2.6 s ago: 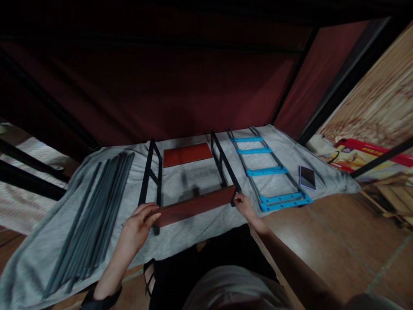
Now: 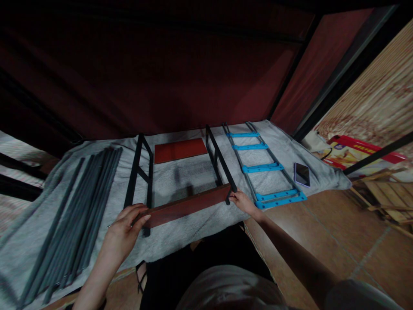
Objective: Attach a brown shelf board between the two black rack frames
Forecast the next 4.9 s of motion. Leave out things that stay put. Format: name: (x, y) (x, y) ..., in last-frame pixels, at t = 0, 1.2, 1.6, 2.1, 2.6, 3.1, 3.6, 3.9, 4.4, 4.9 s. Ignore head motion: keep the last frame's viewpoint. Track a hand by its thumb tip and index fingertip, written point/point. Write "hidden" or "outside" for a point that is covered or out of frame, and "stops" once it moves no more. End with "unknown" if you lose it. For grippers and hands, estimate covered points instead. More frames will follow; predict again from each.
left hand: (149, 217)/(148, 212) (149, 216)/(148, 212) (148, 216)/(149, 212) (145, 218)/(149, 212) (111, 223)/(122, 214) (140, 236)/(146, 234) stops
right hand: (231, 198)/(229, 199) (231, 199)/(228, 199) (230, 198)/(228, 200) (235, 189)/(232, 186) (229, 188)/(231, 173) stops

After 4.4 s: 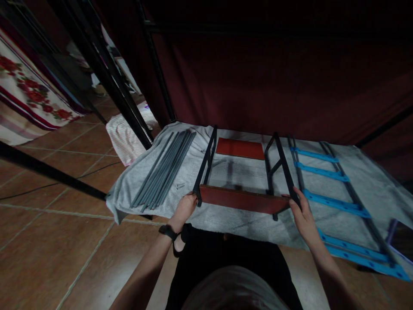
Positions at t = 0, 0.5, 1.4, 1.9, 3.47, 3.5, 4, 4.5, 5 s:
left hand: (195, 201)/(198, 201) (195, 201)/(198, 201) (194, 201)/(197, 201) (195, 200)/(198, 202) (201, 196)/(196, 175) (201, 196)/(196, 175) (208, 194)/(202, 175) (203, 191)/(188, 176) (198, 197)/(187, 180)

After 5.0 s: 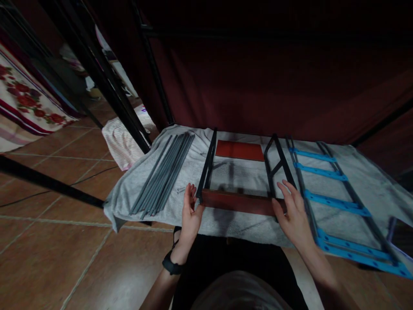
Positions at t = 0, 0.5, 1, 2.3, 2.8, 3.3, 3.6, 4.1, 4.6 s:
small metal screw: (181, 191) hidden hidden (189, 192) (192, 191) (194, 189) stops
left hand: (201, 202)/(189, 185) (177, 196)/(181, 191) (178, 195)/(181, 194) (190, 191)/(191, 191) (193, 191)/(192, 189) (194, 189)/(192, 187) stops
right hand: (277, 203)/(279, 184) (273, 210)/(271, 193) (271, 211)/(267, 194) (228, 206)/(218, 193) (218, 203)/(210, 191) (218, 202)/(209, 192) (221, 198)/(210, 190) stops

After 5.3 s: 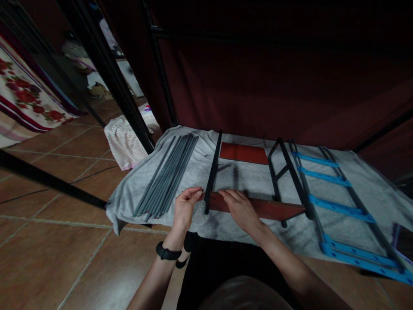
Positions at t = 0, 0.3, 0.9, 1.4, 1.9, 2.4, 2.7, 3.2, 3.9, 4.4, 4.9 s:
brown shelf board: (255, 208) (255, 207) (254, 207) (254, 207) (254, 207) (254, 207) (254, 207) (253, 208) (249, 208) (245, 210) (241, 210)
right hand: (229, 201)/(218, 193) (230, 201)/(217, 193) (230, 201)/(218, 193) (230, 201)/(218, 193) (230, 201)/(218, 193) (230, 201)/(218, 193) (228, 201)/(218, 193) (215, 198)/(208, 193) stops

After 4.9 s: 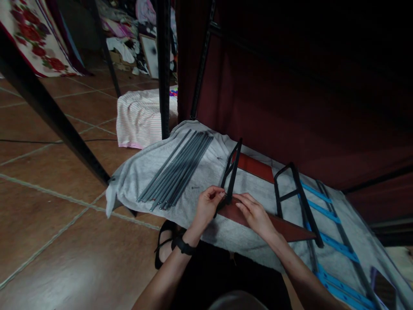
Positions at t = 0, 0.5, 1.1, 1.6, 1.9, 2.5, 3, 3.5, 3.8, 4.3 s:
left hand: (225, 194)/(224, 193) (225, 195)/(226, 195) (227, 195)/(227, 193) (231, 195)/(227, 188) stops

